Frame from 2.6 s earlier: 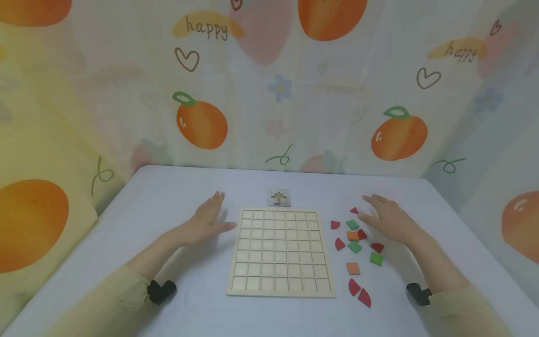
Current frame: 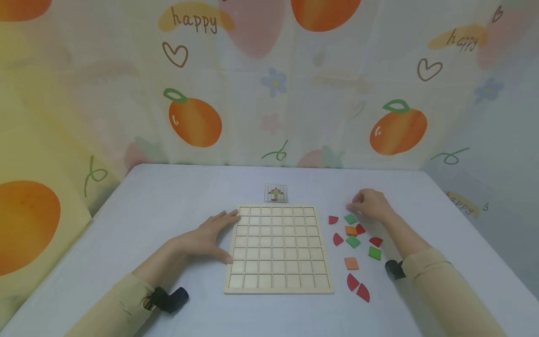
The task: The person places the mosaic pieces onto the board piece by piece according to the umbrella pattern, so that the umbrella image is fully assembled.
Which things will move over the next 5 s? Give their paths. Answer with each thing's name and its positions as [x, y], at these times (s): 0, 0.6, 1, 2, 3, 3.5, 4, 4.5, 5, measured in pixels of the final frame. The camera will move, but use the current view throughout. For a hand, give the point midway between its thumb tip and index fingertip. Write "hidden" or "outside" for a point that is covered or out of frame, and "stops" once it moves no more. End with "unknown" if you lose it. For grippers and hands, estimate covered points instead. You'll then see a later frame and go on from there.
red triangle tile: [349, 206] [348, 205] [331, 194] [278, 211] [278, 220] stops
right hand: [345, 205] [343, 203] [326, 195] [272, 209] [273, 216] [273, 218] [273, 217] [296, 202] [329, 204]

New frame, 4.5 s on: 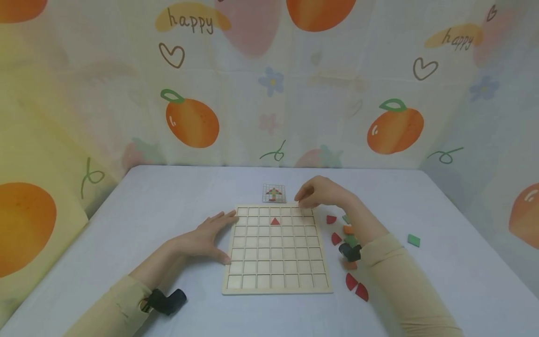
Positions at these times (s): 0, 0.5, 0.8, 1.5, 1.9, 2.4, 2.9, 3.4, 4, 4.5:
red quarter-circle tile: [331, 219] [331, 219] [331, 219] [330, 219] [329, 219] [329, 217] [319, 211] [300, 214] [290, 224] [288, 230]
right hand: [293, 202] [327, 204] [332, 208] [325, 219] [325, 220] [324, 217] [312, 210] [294, 212] [281, 219] [279, 225]

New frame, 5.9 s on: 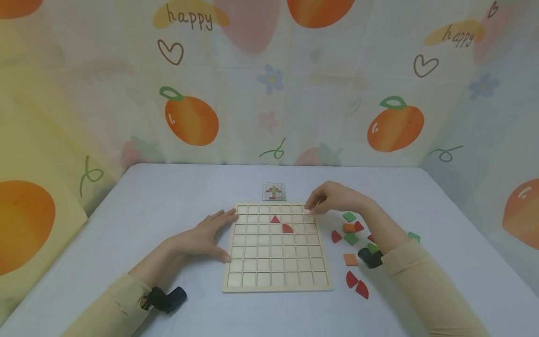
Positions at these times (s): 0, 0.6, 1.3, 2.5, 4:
red quarter-circle tile: [359, 226] [359, 226] [358, 226] [360, 222] [316, 214]
right hand: [304, 210] [332, 214] [351, 224] [352, 225] [307, 211]

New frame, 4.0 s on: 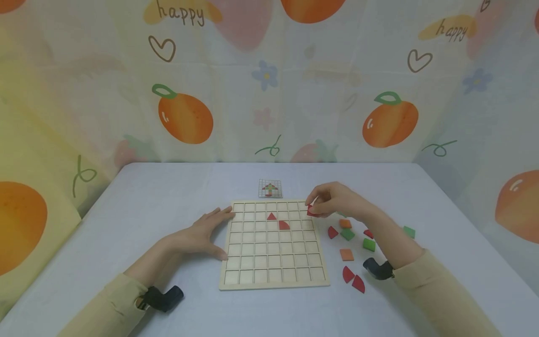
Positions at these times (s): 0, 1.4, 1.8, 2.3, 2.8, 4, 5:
red quarter-circle tile: [312, 211] [297, 236] stops
right hand: [303, 208] [287, 233] [287, 233] [295, 220] [317, 214] [338, 211] [332, 200]

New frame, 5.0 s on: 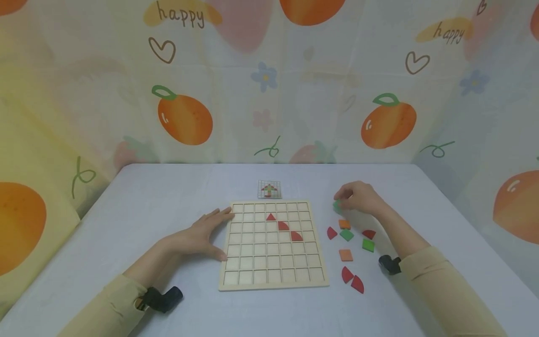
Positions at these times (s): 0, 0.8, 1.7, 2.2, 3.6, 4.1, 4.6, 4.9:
green square tile: [338, 206] [300, 203] [272, 212] [272, 223] stops
right hand: [331, 201] [295, 200] [270, 209] [268, 218] [276, 213] [301, 205] [326, 210] [336, 220]

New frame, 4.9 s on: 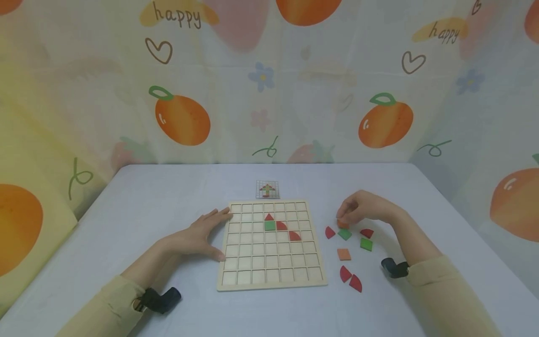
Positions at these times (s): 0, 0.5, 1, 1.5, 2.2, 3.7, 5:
green square tile: [405, 231] [405, 231] [405, 231] [404, 230] [401, 225] [314, 226] [283, 234]
right hand: [334, 219] [353, 217] [387, 223] [401, 232] [395, 229] [307, 225] [277, 230]

